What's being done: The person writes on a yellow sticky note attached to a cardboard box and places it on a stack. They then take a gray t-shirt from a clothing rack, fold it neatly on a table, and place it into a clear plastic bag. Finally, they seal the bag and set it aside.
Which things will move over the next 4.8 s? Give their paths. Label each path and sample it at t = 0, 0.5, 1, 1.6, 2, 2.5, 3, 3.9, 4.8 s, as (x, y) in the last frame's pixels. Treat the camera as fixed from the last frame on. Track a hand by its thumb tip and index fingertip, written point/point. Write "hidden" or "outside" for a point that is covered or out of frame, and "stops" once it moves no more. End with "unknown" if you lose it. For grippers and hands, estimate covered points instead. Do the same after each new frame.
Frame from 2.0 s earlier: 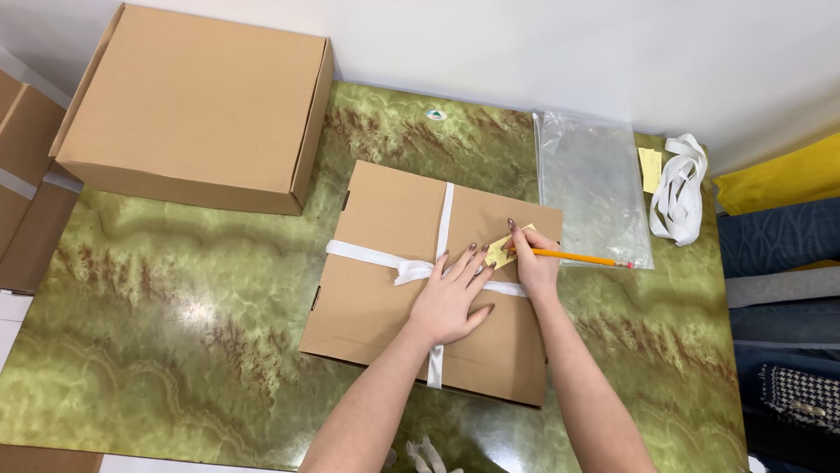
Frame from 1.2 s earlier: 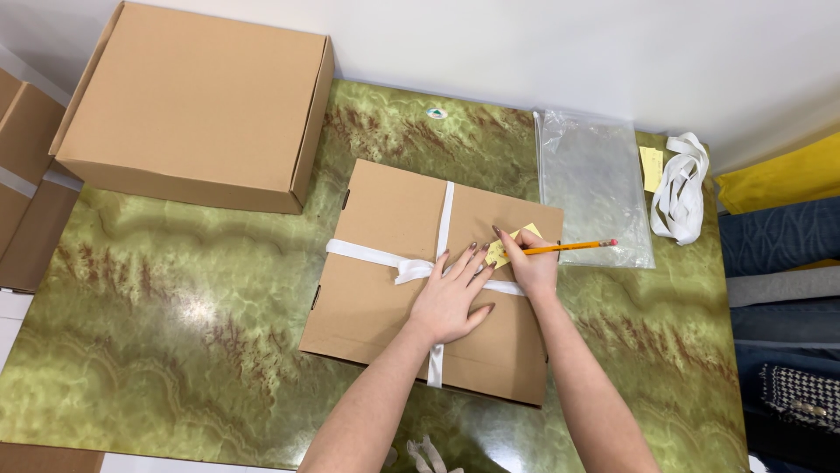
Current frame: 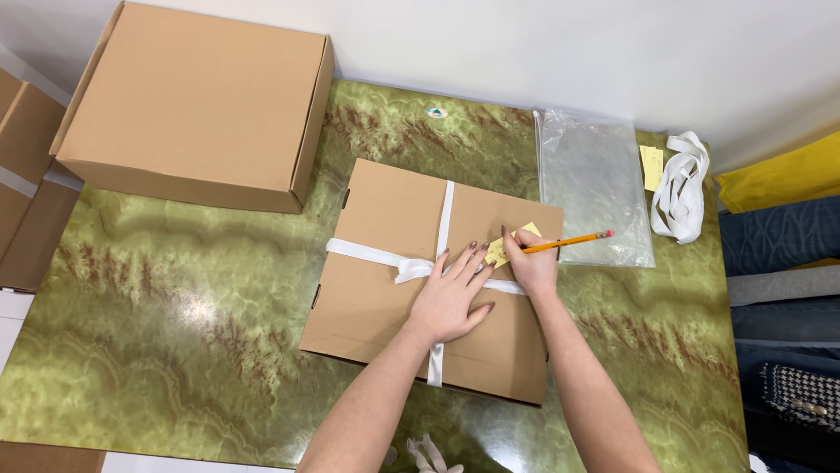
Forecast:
orange pencil: (560, 243) (560, 243) (565, 245) (562, 243) (563, 245) (570, 243) (565, 239) (567, 240) (579, 239)
right hand: (504, 235)/(517, 258) (506, 234)/(517, 258) (507, 230)/(519, 256) (509, 231)/(518, 257) (506, 229)/(519, 255) (514, 225)/(523, 254) (515, 227)/(522, 253) (509, 225)/(516, 250) (514, 220)/(518, 245)

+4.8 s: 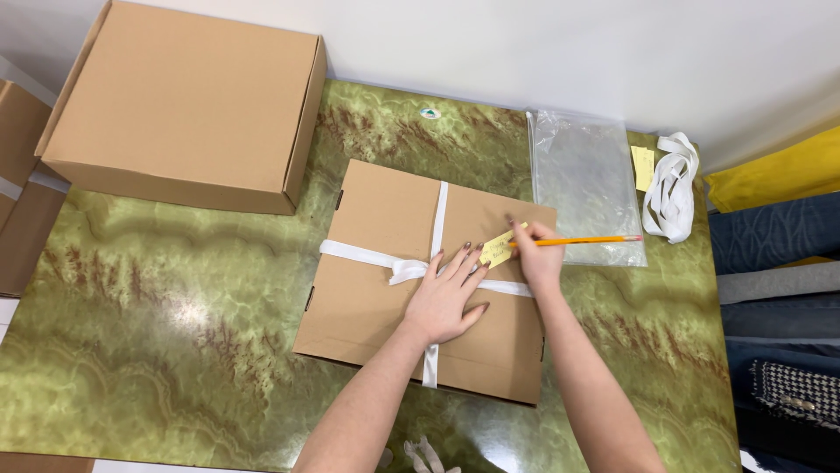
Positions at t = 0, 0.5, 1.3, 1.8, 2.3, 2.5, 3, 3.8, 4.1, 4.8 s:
orange pencil: (576, 240) (624, 252) (588, 234) (644, 250) (636, 223) (647, 215) (647, 234) stops
left hand: (486, 307)/(486, 267) (487, 306)/(488, 266) (488, 307)/(489, 266) (489, 308)/(488, 269) (491, 302)/(492, 266) (491, 303)/(492, 266) (488, 308)/(491, 269) (487, 308)/(487, 271) (477, 293)/(472, 262) (480, 293)/(471, 273)
right hand: (512, 222)/(516, 247) (593, 217)/(567, 245) (558, 237)/(564, 266) (633, 266)/(636, 268) (637, 230)/(650, 226) (628, 232)/(641, 223) (534, 243)/(530, 222) (512, 257)/(512, 237) (512, 258)/(513, 245) (514, 258)/(515, 236)

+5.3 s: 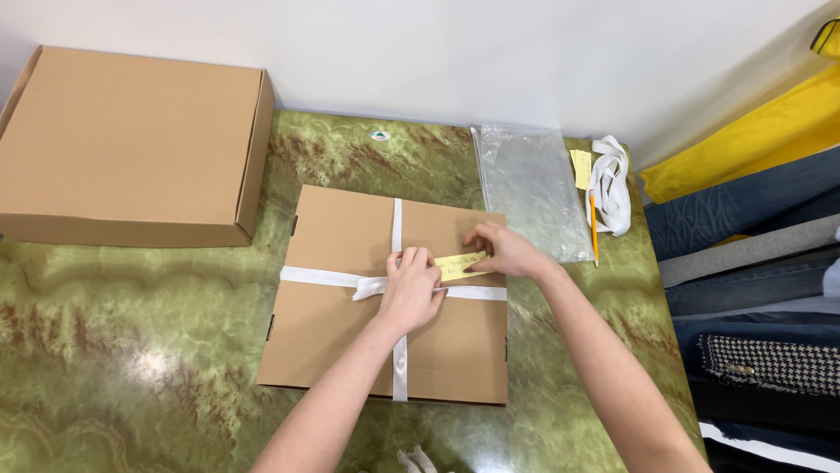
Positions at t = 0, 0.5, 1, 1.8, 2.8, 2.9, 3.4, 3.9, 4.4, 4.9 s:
yellow note with handwriting: (462, 265) (462, 275) (466, 293) (456, 300) (438, 371) (443, 378) (426, 447) outside outside outside
cardboard box with white ribbon bow: (392, 288) (392, 288) (392, 288) (394, 298) (380, 351) (384, 360) (364, 402) (182, 427) outside outside
left hand: (441, 291)/(429, 292) (442, 288)/(434, 289) (439, 288)/(434, 283) (282, 319)/(253, 302) (214, 418)/(241, 394) (223, 423)/(246, 399) outside outside outside outside
right hand: (471, 274)/(468, 248) (470, 282)/(471, 266) (463, 285)/(461, 275) (476, 342)/(482, 328) (467, 431)/(470, 407) (474, 450)/(475, 420) outside outside outside outside

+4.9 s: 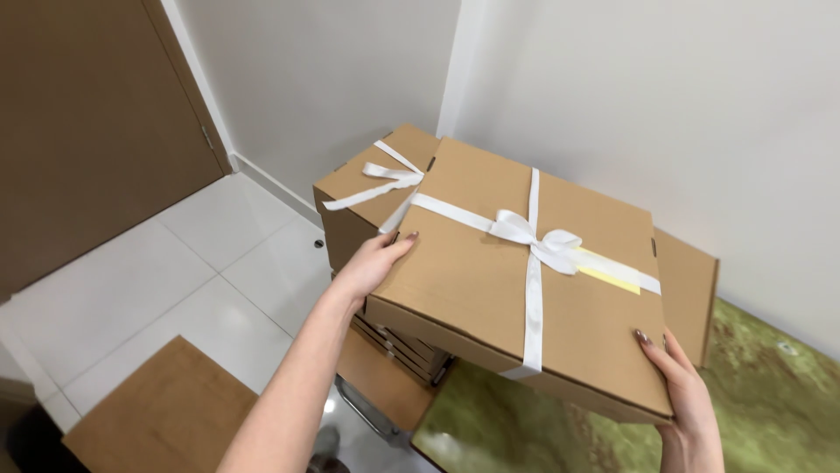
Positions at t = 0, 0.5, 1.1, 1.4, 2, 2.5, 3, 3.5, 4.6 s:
yellow note with handwriting: (608, 269) (576, 234) (572, 248) (574, 250) (574, 250) (574, 250) hidden hidden hidden
cardboard box with white ribbon bow: (530, 269) (495, 237) (496, 251) (483, 245) (483, 245) (483, 245) (483, 245) hidden hidden
left hand: (416, 236)/(401, 228) (409, 203)/(396, 207) (419, 224)/(391, 217) (451, 236)/(430, 191) (585, 301)/(591, 279) outside outside outside outside
right hand: (642, 338)/(639, 317) (605, 291)/(622, 278) (584, 297)/(628, 285) (561, 287)/(611, 262) (650, 345)/(674, 315) outside outside outside unknown

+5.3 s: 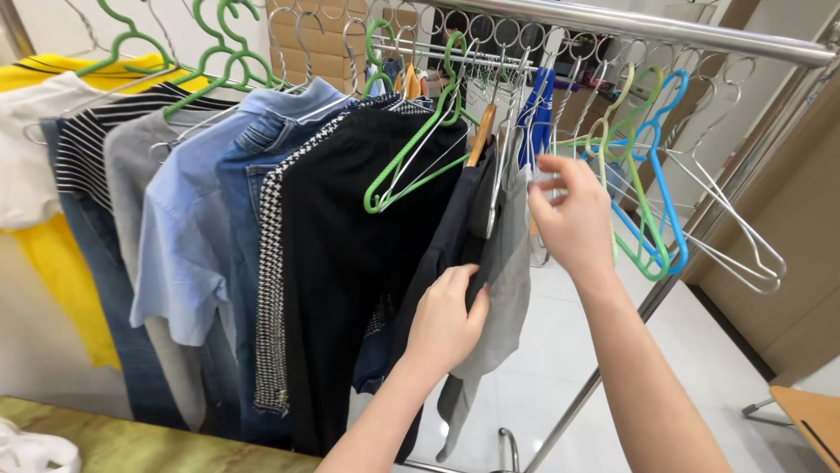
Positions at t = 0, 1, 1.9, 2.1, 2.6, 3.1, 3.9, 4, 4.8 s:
gray t-shirt: (501, 289) (506, 270) (543, 471) outside outside outside outside outside (444, 416)
silver wire hanger: (541, 177) (520, 141) (570, 367) (601, 414) (630, 462) (629, 446) (669, 413) (664, 407) (520, 205)
left hand: (482, 287)/(479, 271) (476, 266)/(478, 265) (520, 325)/(515, 288) (522, 368)/(518, 367) (538, 443)/(544, 447) (493, 406)/(490, 413) (492, 376)/(474, 391) (488, 377)/(469, 395) (464, 331)/(449, 348)
right hand: (532, 186)/(537, 161) (523, 127)/(522, 153) (587, 381)/(585, 403) (624, 435)/(624, 459) (653, 472)/outside (622, 445)/outside (690, 393)/(687, 431) (694, 397)/(691, 437) (515, 187)/(516, 211)

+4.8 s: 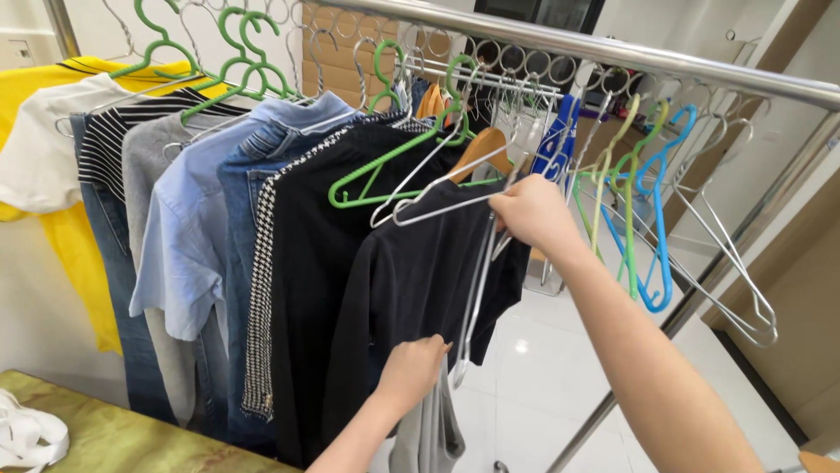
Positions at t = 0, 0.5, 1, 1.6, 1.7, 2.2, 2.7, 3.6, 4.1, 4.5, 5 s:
gray t-shirt: (427, 434) (444, 395) (434, 376) (435, 383) (433, 385) (426, 392) (403, 430) outside outside outside outside
silver wire hanger: (505, 223) (525, 182) (522, 154) (518, 161) (517, 162) (524, 169) (503, 192) hidden hidden hidden hidden
left hand: (448, 346)/(431, 361) (467, 328)/(449, 345) (458, 323)/(437, 340) (455, 331)/(436, 347) (452, 332)/(434, 349) (445, 341)/(430, 359) (430, 346)/(417, 358) outside unknown
right hand: (501, 205)/(500, 229) (533, 160)/(536, 185) (527, 124)/(527, 149) (515, 135)/(529, 155) (515, 139)/(522, 159) (516, 148)/(531, 164) (518, 134)/(534, 154) outside outside outside outside

